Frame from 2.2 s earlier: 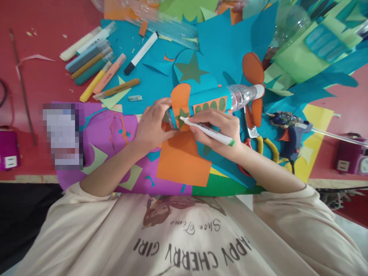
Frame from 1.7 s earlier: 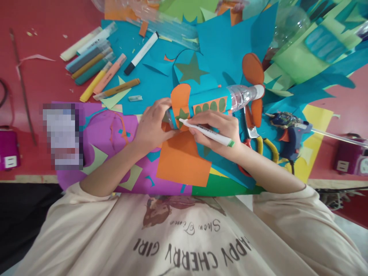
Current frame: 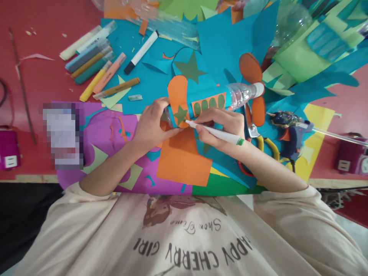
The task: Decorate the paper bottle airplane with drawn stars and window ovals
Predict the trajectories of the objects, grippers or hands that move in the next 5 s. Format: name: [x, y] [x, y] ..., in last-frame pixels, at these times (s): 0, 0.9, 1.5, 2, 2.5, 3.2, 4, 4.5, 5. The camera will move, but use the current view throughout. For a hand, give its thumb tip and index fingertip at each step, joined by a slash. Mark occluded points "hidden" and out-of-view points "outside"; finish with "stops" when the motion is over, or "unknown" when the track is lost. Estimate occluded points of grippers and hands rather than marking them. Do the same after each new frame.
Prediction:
bottle airplane with blue and orange paper: [210, 99] [210, 99] [210, 99] [210, 99] [210, 99] [188, 74] [197, 82] [193, 95] [178, 120]
white marker with green end: [215, 133] [217, 131] [219, 132] [218, 132] [217, 132] [227, 107] [244, 107] [258, 101] [230, 101]
left hand: [184, 127]/[173, 105] [184, 130]/[172, 106] [183, 127]/[172, 106] [184, 129]/[172, 105] [184, 129]/[173, 105] [177, 119]/[151, 90] [181, 151]/[188, 131] [158, 154]/[167, 132] [188, 153]/[203, 128]
right hand: [194, 127]/[194, 129] [195, 124]/[196, 128] [196, 125]/[200, 131] [195, 126]/[198, 131] [194, 126]/[196, 131] [203, 113]/[207, 89] [216, 111]/[242, 76] [233, 103]/[248, 70] [210, 120]/[211, 83]

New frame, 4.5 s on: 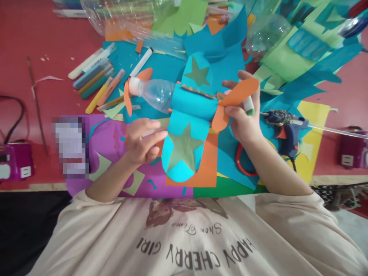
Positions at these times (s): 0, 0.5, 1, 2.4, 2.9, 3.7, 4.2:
bottle airplane with blue and orange paper: [187, 101] [174, 125] [164, 122] [166, 120] stops
white marker with green end: [248, 103] [221, 104] [208, 101] [224, 128] [228, 126] [241, 122] [238, 123]
left hand: [157, 158]/[165, 137] [185, 156]/[197, 132] [179, 147]/[186, 130] [185, 146]/[196, 124] [184, 147]/[195, 125] [185, 146]/[195, 126] [184, 145]/[191, 122]
right hand: [224, 106]/[235, 75] [203, 124]/[203, 89] [188, 113]/[193, 86] [202, 127]/[199, 125] [205, 124]/[200, 125] [217, 121]/[213, 122] [216, 119]/[213, 119]

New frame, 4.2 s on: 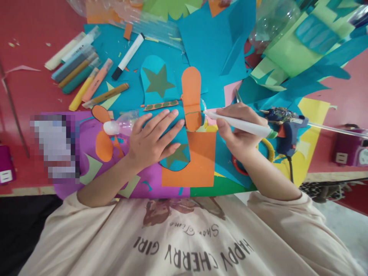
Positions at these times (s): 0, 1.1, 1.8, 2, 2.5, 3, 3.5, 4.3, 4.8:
white marker with green end: [239, 124] [231, 127] [222, 136] [222, 137] [227, 126] [225, 123] [225, 130] [228, 121] [230, 125]
right hand: [215, 120]/[212, 119] [210, 123]/[206, 124] [200, 130]/[198, 132] [199, 132]/[197, 133] [206, 124]/[203, 118] [205, 121]/[198, 115] [201, 127]/[194, 128] [206, 120]/[198, 114] [206, 123]/[199, 121]

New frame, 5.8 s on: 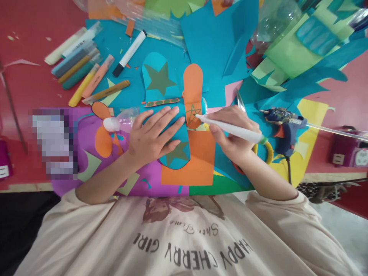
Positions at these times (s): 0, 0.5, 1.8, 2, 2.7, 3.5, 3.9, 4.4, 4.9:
white marker with green end: [231, 128] [219, 128] [235, 127] [247, 126] [230, 121] [234, 122] [233, 122] [237, 121] [238, 121]
left hand: [179, 143]/[189, 118] [180, 143]/[189, 119] [180, 143]/[190, 119] [179, 142]/[188, 119] [178, 146]/[189, 127] [179, 146]/[192, 126] stops
right hand: [209, 126]/[203, 122] [198, 127]/[192, 120] [208, 123]/[205, 127] [216, 122]/[211, 124] [209, 121]/[203, 117] [209, 120]/[204, 121] [209, 121]/[204, 120] [213, 119]/[206, 121] [213, 119]/[206, 121]

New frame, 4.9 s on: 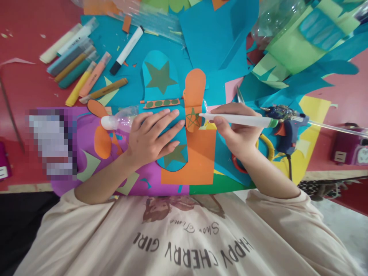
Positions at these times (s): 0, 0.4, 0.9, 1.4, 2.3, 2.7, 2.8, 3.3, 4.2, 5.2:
white marker with green end: [239, 120] [240, 119] [242, 119] [240, 120] [226, 126] [223, 126] [223, 125] [225, 125] [228, 124] [229, 125]
right hand: [213, 117]/[205, 120] [213, 116]/[207, 120] [215, 117]/[208, 119] [214, 117]/[206, 119] [202, 123]/[196, 121] [200, 125]/[193, 123] [200, 124]/[192, 122] [202, 123]/[194, 122] [203, 123]/[197, 121] [205, 123]/[198, 123]

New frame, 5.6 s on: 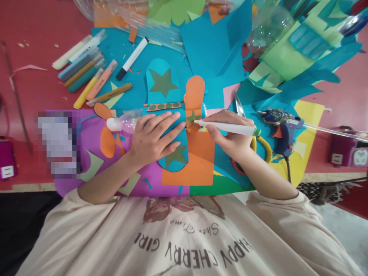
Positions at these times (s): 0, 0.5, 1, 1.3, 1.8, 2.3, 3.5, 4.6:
left hand: [179, 144]/[190, 125] [179, 144]/[190, 125] [180, 143]/[192, 124] [179, 144]/[191, 125] [179, 144]/[191, 125] [178, 144]/[189, 125] [177, 140]/[186, 117] [177, 139]/[185, 116]

